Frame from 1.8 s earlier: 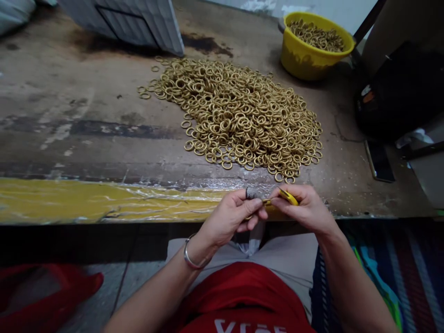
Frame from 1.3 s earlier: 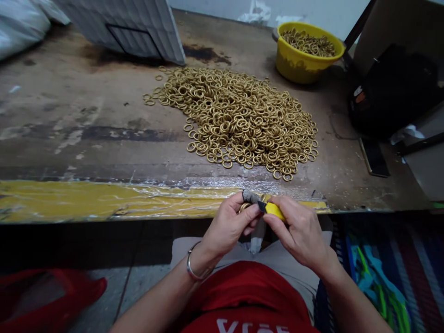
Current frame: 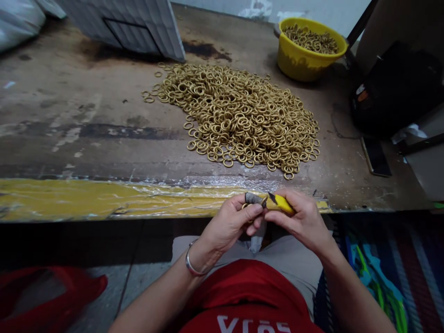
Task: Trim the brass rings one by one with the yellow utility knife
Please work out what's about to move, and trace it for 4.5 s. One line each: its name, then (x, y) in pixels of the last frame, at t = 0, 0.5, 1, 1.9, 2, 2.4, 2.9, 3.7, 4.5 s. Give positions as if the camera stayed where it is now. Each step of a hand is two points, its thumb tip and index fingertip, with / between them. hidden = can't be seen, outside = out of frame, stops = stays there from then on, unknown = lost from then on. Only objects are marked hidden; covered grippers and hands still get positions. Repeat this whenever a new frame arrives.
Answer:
yellow utility knife: (280, 203) (283, 188) (298, 168) (269, 208) (268, 208) (300, 178) (291, 172) (293, 200) (273, 196)
handful of brass rings: (246, 209) (245, 211) (246, 210) (239, 206) (240, 206) (252, 241) hidden hidden hidden
brass ring: (289, 175) (289, 175) (288, 168) (261, 198) (261, 197) (270, 241) hidden hidden hidden
brass ring: hidden hidden hidden (290, 176) (290, 176) (290, 176) (284, 185) (272, 202) (252, 199)
left hand: (266, 205)/(263, 213) (264, 215)/(258, 221) (260, 196)/(261, 201) (261, 203)/(255, 208) (261, 203)/(255, 207) (268, 252)/(263, 254) (239, 233)/(238, 231) (263, 245)/(264, 238) (215, 224)/(215, 224)
right hand: (266, 211)/(269, 203) (280, 189)/(286, 193) (285, 170)/(289, 177) (268, 209)/(264, 211) (268, 211)/(265, 211) (296, 180)/(297, 185) (288, 175)/(294, 178) (279, 200)/(276, 200) (259, 198)/(262, 198)

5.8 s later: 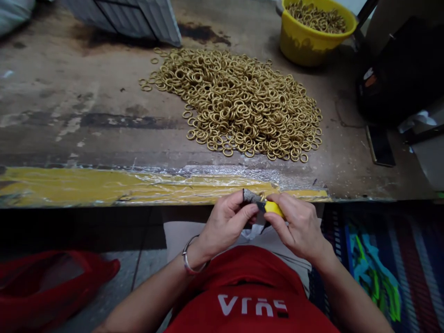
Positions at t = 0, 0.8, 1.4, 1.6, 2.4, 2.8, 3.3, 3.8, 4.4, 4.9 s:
yellow utility knife: (272, 208) (291, 152) (275, 166) (276, 163) (262, 172) (264, 183) (269, 175) (265, 174) (266, 177) (270, 168)
brass ring: hidden hidden (259, 178) (259, 177) (251, 171) (253, 172) (250, 178) (250, 185) (249, 179) (253, 183)
left hand: (259, 204)/(257, 211) (260, 175)/(259, 184) (264, 186)/(255, 181) (255, 179)/(253, 179) (251, 176)/(249, 184) (252, 181)/(248, 188) (253, 185)/(251, 188) (250, 196)/(249, 189) (248, 182)/(248, 186) (253, 194)/(247, 197)
right hand: (264, 213)/(264, 202) (281, 154)/(288, 162) (260, 171)/(271, 177) (259, 170)/(272, 174) (260, 171)/(260, 182) (260, 179)/(263, 183) (253, 175)/(252, 175) (249, 177)/(248, 176) (258, 179)/(252, 180) (277, 176)/(273, 176)

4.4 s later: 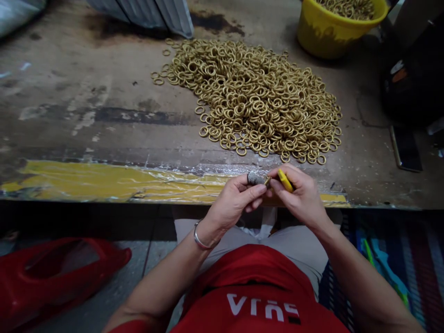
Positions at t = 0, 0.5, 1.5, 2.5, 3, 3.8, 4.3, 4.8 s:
yellow utility knife: (284, 180) (286, 169) (287, 167) (277, 182) (284, 159) (295, 163) (283, 170) (279, 180)
brass ring: hidden hidden hidden hidden hidden (270, 167) (262, 174) (264, 177)
left hand: (267, 186)/(265, 188) (273, 198)/(266, 202) (266, 178)/(258, 185) (267, 174)/(263, 181) (265, 175)/(258, 181) (261, 179)/(255, 177) (258, 169)/(258, 179) (266, 181)/(261, 182)
right hand: (276, 182)/(270, 182) (293, 178)/(288, 178) (286, 171)/(288, 174) (273, 185)/(271, 178) (280, 161)/(284, 168) (274, 165)/(274, 170) (268, 177)/(270, 182) (279, 183)/(271, 180)

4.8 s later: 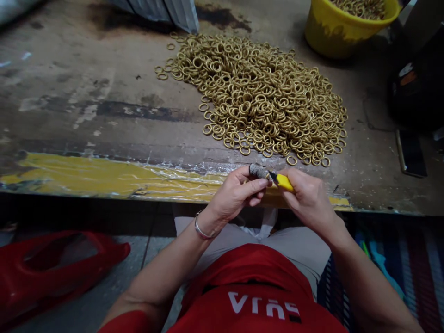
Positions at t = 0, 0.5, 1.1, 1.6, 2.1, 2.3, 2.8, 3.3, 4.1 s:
yellow utility knife: (283, 181) (279, 186) (279, 186) (290, 159) (292, 181) (292, 182) (290, 185) (281, 188) (285, 150)
left hand: (272, 182)/(265, 183) (273, 185)/(267, 186) (271, 187)/(266, 189) (263, 172)/(255, 181) (278, 184)/(275, 180) (276, 183)/(269, 185) (275, 182)/(269, 183) (272, 187)/(265, 190) (272, 180)/(265, 184)
right hand: (283, 185)/(275, 181) (289, 190)/(279, 187) (289, 188)/(280, 186) (292, 164)/(292, 169) (275, 173)/(282, 180) (275, 174)/(282, 185) (286, 187)/(280, 187) (289, 191)/(280, 188) (284, 154)/(287, 159)

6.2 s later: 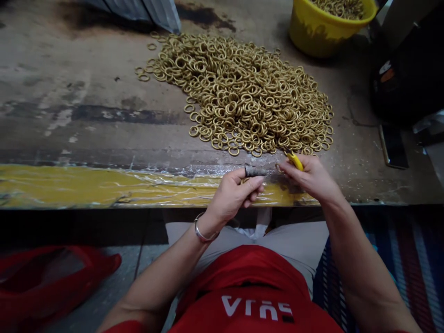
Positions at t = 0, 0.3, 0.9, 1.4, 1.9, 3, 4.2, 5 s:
yellow utility knife: (296, 161) (287, 181) (280, 186) (274, 190) (287, 154) (274, 190) (305, 153) (313, 164)
handful of brass rings: hidden hidden (243, 189) (244, 189) (246, 195) (246, 188) (247, 195) (256, 204)
brass ring: (280, 167) (272, 182) (265, 182) (265, 179) (258, 179) hidden hidden hidden
left hand: (265, 178)/(259, 185) (264, 188)/(269, 185) (267, 192)/(260, 193) (264, 190)/(258, 198) (260, 178)/(252, 187) (266, 185)/(261, 187) (259, 189)/(259, 185) (277, 185)/(268, 188)
right hand: (279, 164)/(289, 174) (271, 173)/(277, 182) (275, 185)/(275, 191) (282, 189)/(275, 188) (292, 158)/(290, 159) (284, 192)/(273, 187) (305, 157)/(306, 159) (295, 164)/(293, 174)

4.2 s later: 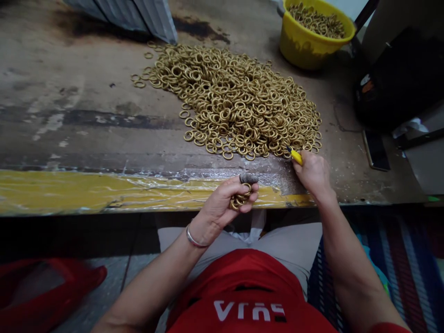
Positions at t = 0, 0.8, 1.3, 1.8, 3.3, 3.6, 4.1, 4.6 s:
yellow utility knife: (296, 156) (302, 166) (289, 177) (274, 178) (280, 178) (277, 180) (263, 188) (290, 165)
handful of brass rings: (240, 197) (249, 205) (245, 202) (241, 198) (232, 186) (235, 189) (234, 186) (238, 193)
brass ring: hidden (276, 170) (267, 178) (261, 175) (258, 182) (257, 183) (253, 177) (256, 189)
left hand: (251, 191)/(252, 186) (268, 186)/(261, 189) (256, 171)/(247, 180) (264, 177)/(260, 183) (252, 182)/(250, 185) (257, 186)/(255, 186) (254, 184)/(248, 189) (257, 199)/(248, 202)
right hand: (296, 160)/(298, 162) (285, 167)/(284, 176) (273, 177)/(274, 185) (275, 180)/(263, 176) (259, 180)/(262, 178) (255, 180)/(261, 184) (271, 191)/(257, 185) (291, 167)/(287, 168)

